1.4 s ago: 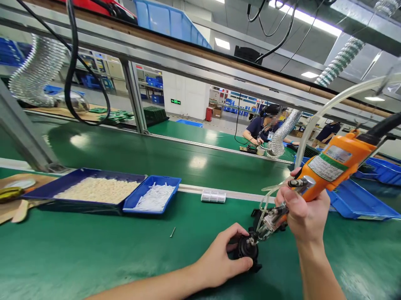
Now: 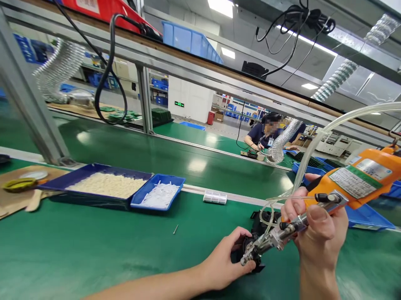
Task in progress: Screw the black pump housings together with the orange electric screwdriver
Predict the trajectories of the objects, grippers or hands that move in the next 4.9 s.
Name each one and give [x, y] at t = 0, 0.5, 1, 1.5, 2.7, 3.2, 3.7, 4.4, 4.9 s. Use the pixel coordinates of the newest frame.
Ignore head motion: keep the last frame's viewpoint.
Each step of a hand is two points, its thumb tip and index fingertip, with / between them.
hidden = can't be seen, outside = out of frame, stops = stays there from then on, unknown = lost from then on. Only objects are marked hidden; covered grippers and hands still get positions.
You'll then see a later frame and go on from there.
orange electric screwdriver: [338, 192] [330, 190] [302, 190] [351, 199] [301, 187] hidden hidden [309, 186] [306, 189]
black pump housing: [248, 253] [248, 254] [248, 254] [248, 264] [249, 264] [240, 238] [240, 238] [241, 239] [243, 240]
left hand: [256, 267]/[253, 243] [256, 269]/[253, 244] [260, 270]/[256, 244] [256, 289]/[257, 241] [259, 289]/[258, 256] [244, 253]/[242, 217] [245, 253]/[244, 221] [245, 257]/[245, 224] [244, 252]/[245, 219]
right hand: [308, 198]/[310, 180] [299, 199]/[303, 182] [265, 202]/[279, 188] [333, 201]/[326, 182] [267, 194]/[280, 186] unknown

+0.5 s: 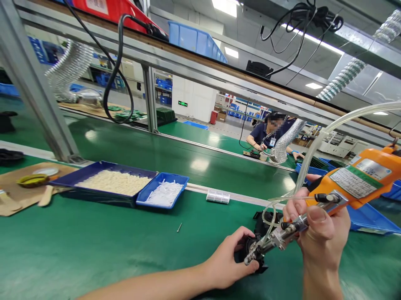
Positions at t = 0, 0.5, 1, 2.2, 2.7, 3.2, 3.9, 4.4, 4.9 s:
orange electric screwdriver: [338, 192] [308, 191] [361, 201] [307, 188] hidden hidden [315, 188] [312, 190] hidden
black pump housing: [251, 253] [251, 254] [251, 264] [252, 264] [243, 237] [243, 237] [244, 238] [246, 240] [233, 223]
left hand: [259, 268]/[255, 243] [263, 270]/[259, 244] [259, 289]/[260, 241] [262, 289]/[261, 256] [247, 253]/[244, 216] [248, 253]/[247, 221] [248, 257]/[248, 224] [247, 252]/[247, 218] [239, 237]/[237, 206]
right hand: [306, 200]/[309, 183] [270, 202]/[284, 189] [342, 204]/[333, 183] [272, 195]/[285, 187] unknown

